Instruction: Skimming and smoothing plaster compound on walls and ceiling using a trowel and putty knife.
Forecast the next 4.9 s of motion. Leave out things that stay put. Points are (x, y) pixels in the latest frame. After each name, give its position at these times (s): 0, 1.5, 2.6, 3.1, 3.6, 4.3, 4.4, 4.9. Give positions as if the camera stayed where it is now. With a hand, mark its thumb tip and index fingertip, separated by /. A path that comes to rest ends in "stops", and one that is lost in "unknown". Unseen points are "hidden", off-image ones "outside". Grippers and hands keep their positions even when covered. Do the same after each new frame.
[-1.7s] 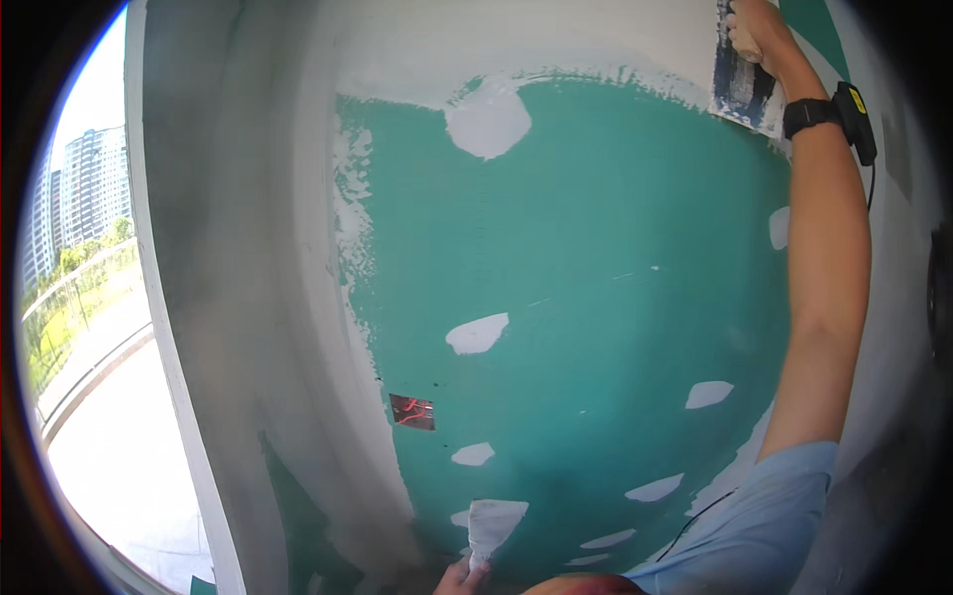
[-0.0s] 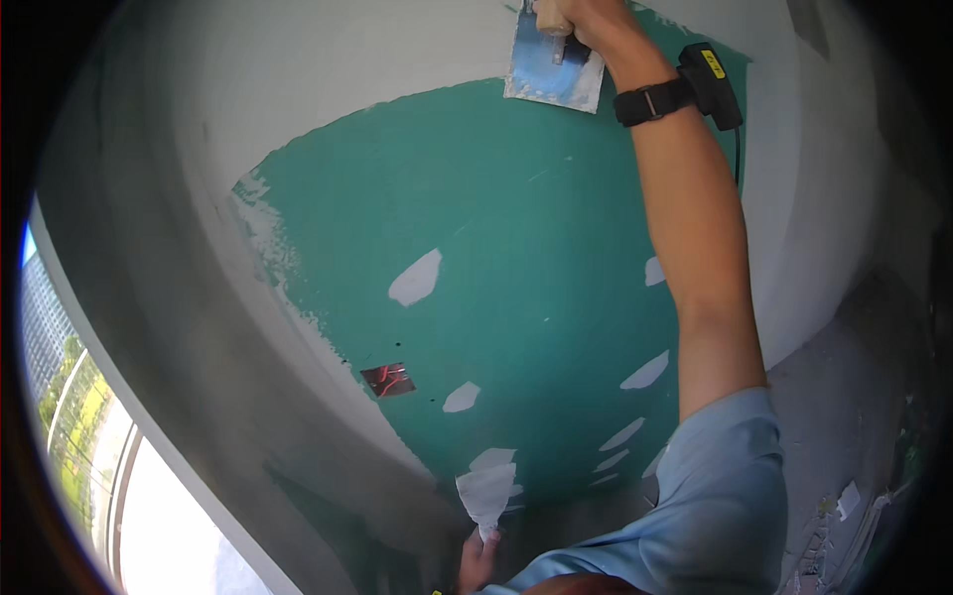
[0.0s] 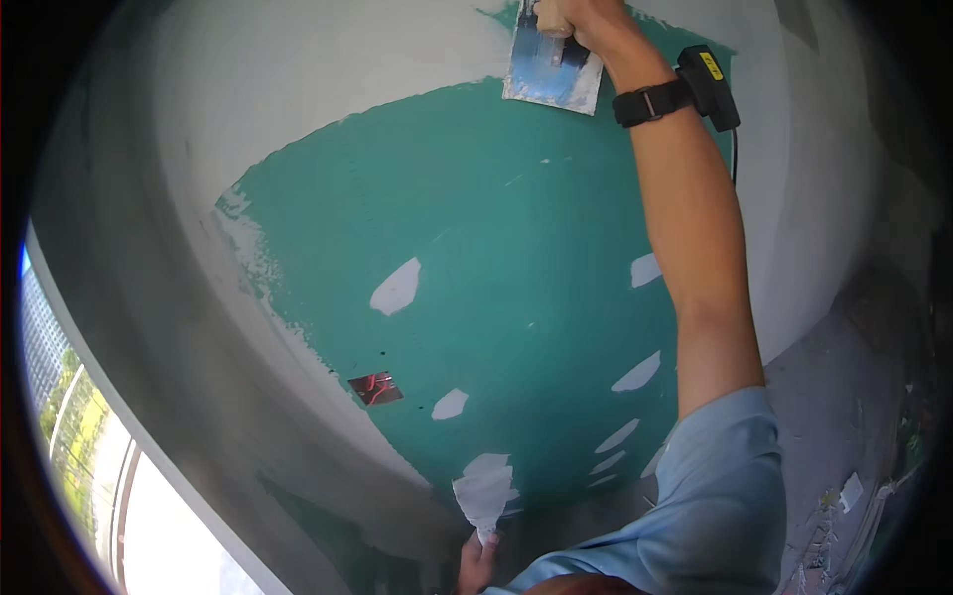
rectangular steel plastering trowel: (555, 54) (784, 36) outside (328, 296) (264, 186) (154, 133) (151, 142) (251, 103)
plaster-coated putty knife: (482, 501) (480, 321) (471, 425) (431, 479) (409, 495) (390, 514) (381, 521) (390, 515)
left hand: (496, 536)/(502, 537) (512, 356)/(513, 362) (474, 464)/(473, 447) (436, 515)/(445, 506) (414, 535)/(421, 525) (396, 550)/(406, 548) (390, 556)/(401, 554) (399, 551)/(413, 544)
right hand: outside (800, 21)/(794, 24) outside (357, 309)/(341, 285) (275, 184)/(296, 157) (112, 118)/(137, 110) (105, 128)/(133, 114) (190, 40)/(221, 39)

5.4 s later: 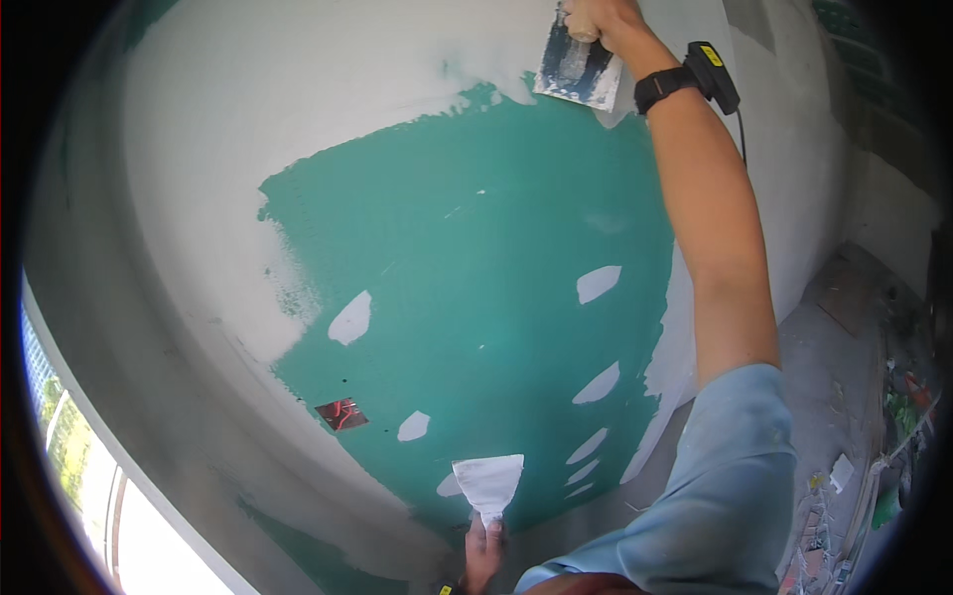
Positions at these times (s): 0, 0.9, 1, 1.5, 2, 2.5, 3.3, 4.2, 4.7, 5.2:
rectangular steel plastering trowel: (581, 52) (774, 139) (758, 121) (686, 76) (316, 125) (381, 422) (549, 413) (425, 438) (453, 530) (468, 530)
plaster-coated putty knife: (488, 486) (565, 483) (558, 481) (488, 482) (441, 495) (387, 568) (461, 551) (458, 558) (405, 550) (421, 521)
left hand: (493, 522)/(500, 519) (582, 519)/(584, 516) (575, 519)/(576, 515) (506, 520)/(508, 512) (451, 531)/(461, 524) outside/(413, 592) (442, 590)/outside (435, 591)/outside (406, 585)/(429, 594) (419, 572)/(406, 555)
right hand: outside (791, 124)/(781, 126) (777, 120)/(766, 121) (701, 53)/(697, 63) (272, 96)/(306, 85) (393, 427)/(383, 413) (537, 422)/(515, 387) (421, 403)/(401, 429) (463, 509)/(478, 503) (471, 527)/(448, 517)

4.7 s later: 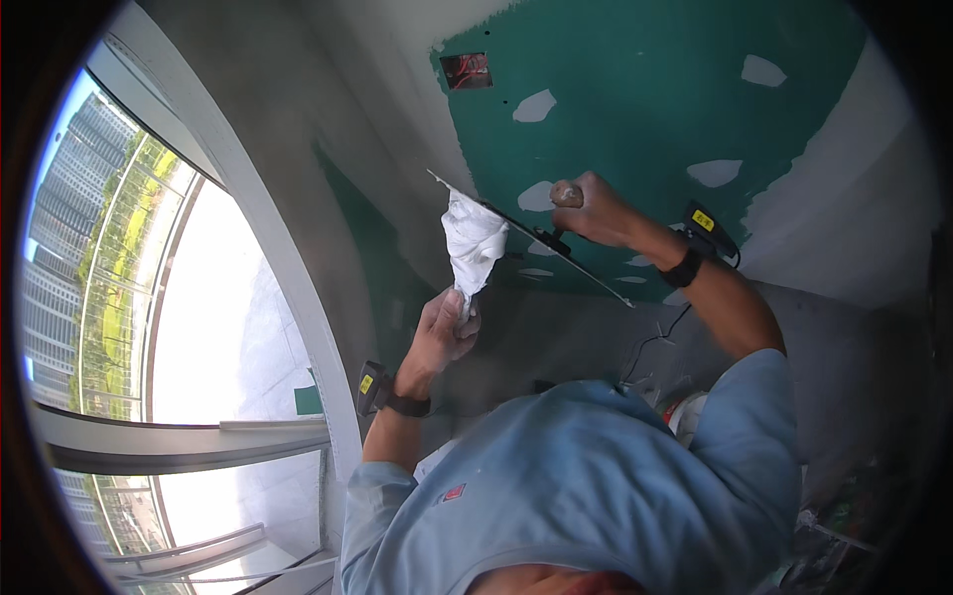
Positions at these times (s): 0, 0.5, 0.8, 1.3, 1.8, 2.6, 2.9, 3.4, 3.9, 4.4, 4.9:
rectangular steel plastering trowel: (536, 237) (560, 236) (551, 260) (540, 272) (546, 213) (524, 106) (535, 133) (544, 218) (527, 104) (543, 181) (468, 99)
plaster-coated putty knife: (472, 245) (508, 210) (500, 228) (475, 207) (448, 307) (440, 315) (441, 304) (443, 341) (451, 323) stops
left hand: (456, 290)/(474, 312) (479, 275)/(474, 247) (437, 271)/(459, 237) (441, 256)/(461, 278) (436, 338)/(455, 354) (435, 344)/(451, 354) (434, 335)/(450, 348) (436, 369)/(452, 379) (442, 351)/(457, 363) (437, 348)/(451, 356) (438, 357)/(453, 362)
right hand: (560, 213)/(577, 215) (566, 232)/(542, 213) (559, 238)/(521, 226) (550, 247)/(516, 242) (551, 212)/(535, 200) (543, 119)/(543, 105) (543, 143)/(543, 135) (553, 217)/(552, 210) (542, 112)/(538, 102) (538, 193)/(538, 184) (481, 129)/(495, 124)

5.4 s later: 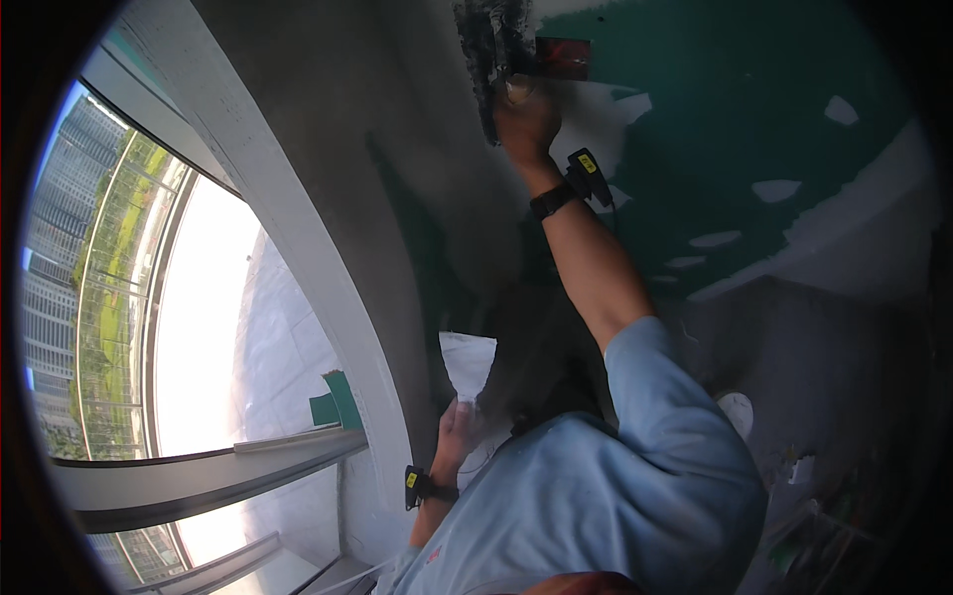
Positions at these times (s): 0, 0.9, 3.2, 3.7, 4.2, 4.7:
rectangular steel plastering trowel: (497, 57) (575, 76) (618, 59) (739, 102) (594, 141) (592, 215)
plaster-coated putty knife: (468, 366) (489, 355) (514, 368) (515, 356) (491, 355) (476, 358)
left hand: (463, 402)/(478, 403) (474, 394)/(490, 397) (498, 401)/(517, 413) (497, 392)/(518, 395) (480, 390)/(500, 394) (468, 392)/(484, 390)
right hand: (503, 87)/(517, 83) (578, 93)/(575, 76) (615, 90)/(614, 81) (738, 122)/(742, 121) (613, 159)/(613, 146) (589, 234)/(590, 223)

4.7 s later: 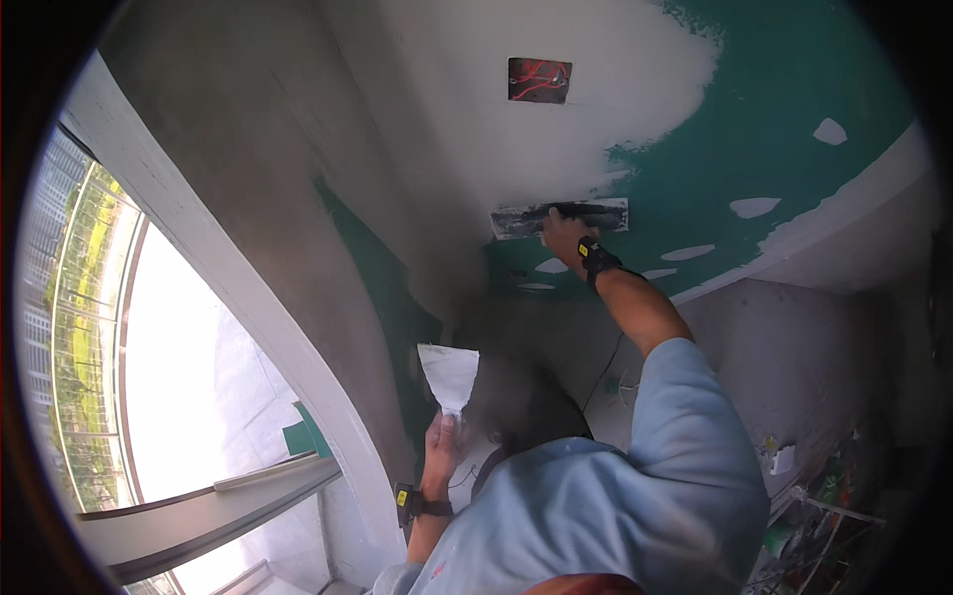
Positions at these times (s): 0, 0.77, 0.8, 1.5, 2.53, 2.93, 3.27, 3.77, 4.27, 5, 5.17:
rectangular steel plastering trowel: (560, 219) (585, 348) (591, 322) (562, 35) (645, 331) hidden (646, 148) (593, 275) (642, 396) (841, 513) (857, 507)
plaster-coated putty knife: (450, 378) (464, 297) (454, 300) (409, 346) (501, 302) (474, 325) (460, 311) (448, 381) (596, 378) (790, 423) (824, 425)
left hand: (444, 414)/(461, 411) (446, 359)/(478, 374) (432, 358)/(466, 371) (405, 395)/(434, 405) (454, 384)/(502, 388) (444, 382)/(482, 396) (441, 361)/(472, 381) (437, 426)/(467, 424) (566, 424)/(575, 440) (770, 444)/(748, 437) (805, 445)/(784, 451)
right hand: (558, 238)/(558, 227) (606, 325)/(591, 313) (606, 320)/(592, 308) (552, 45)/(554, 41) (688, 315)/(663, 293) unknown

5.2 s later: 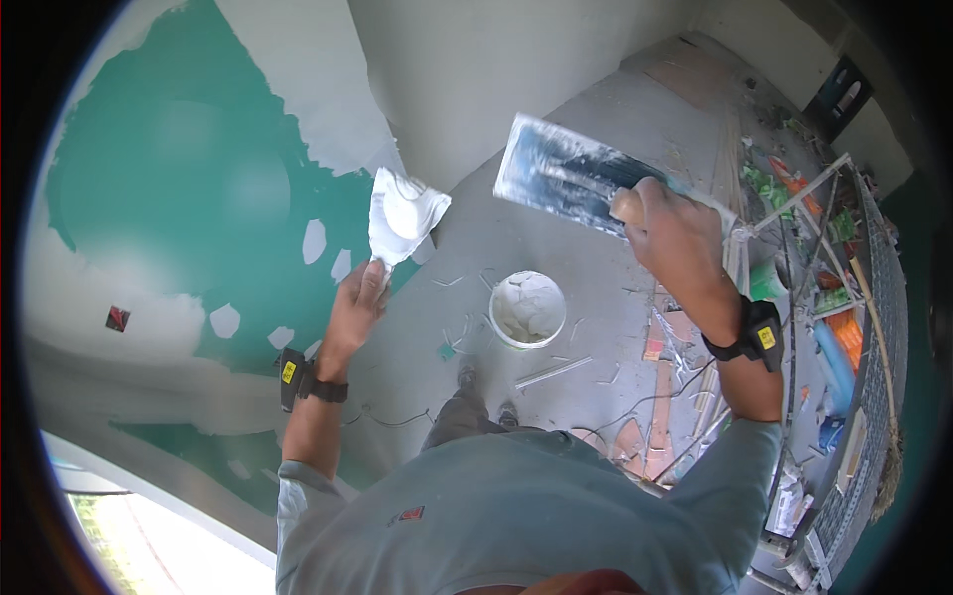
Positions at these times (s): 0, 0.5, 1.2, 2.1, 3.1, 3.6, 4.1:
rectangular steel plastering trowel: (608, 187) (601, 163) (635, 225) (598, 450) (608, 442) (609, 306) (502, 298)
plaster-coated putty knife: (401, 219) (504, 150) (556, 173) (510, 302) (524, 320) (572, 250) (479, 282)
left hand: (377, 261)/(392, 282) (477, 187)/(484, 211) (530, 193)/(533, 212) (503, 304)/(495, 301) (509, 307)/(504, 306) (537, 268)/(544, 271) (435, 317)/(429, 278)
right hand: (637, 220)/(646, 199) (602, 219)/(621, 189) (639, 262)/(642, 254) (602, 454)/(609, 462) (617, 445)/(617, 450) (626, 303)/(612, 293) (521, 285)/(489, 283)

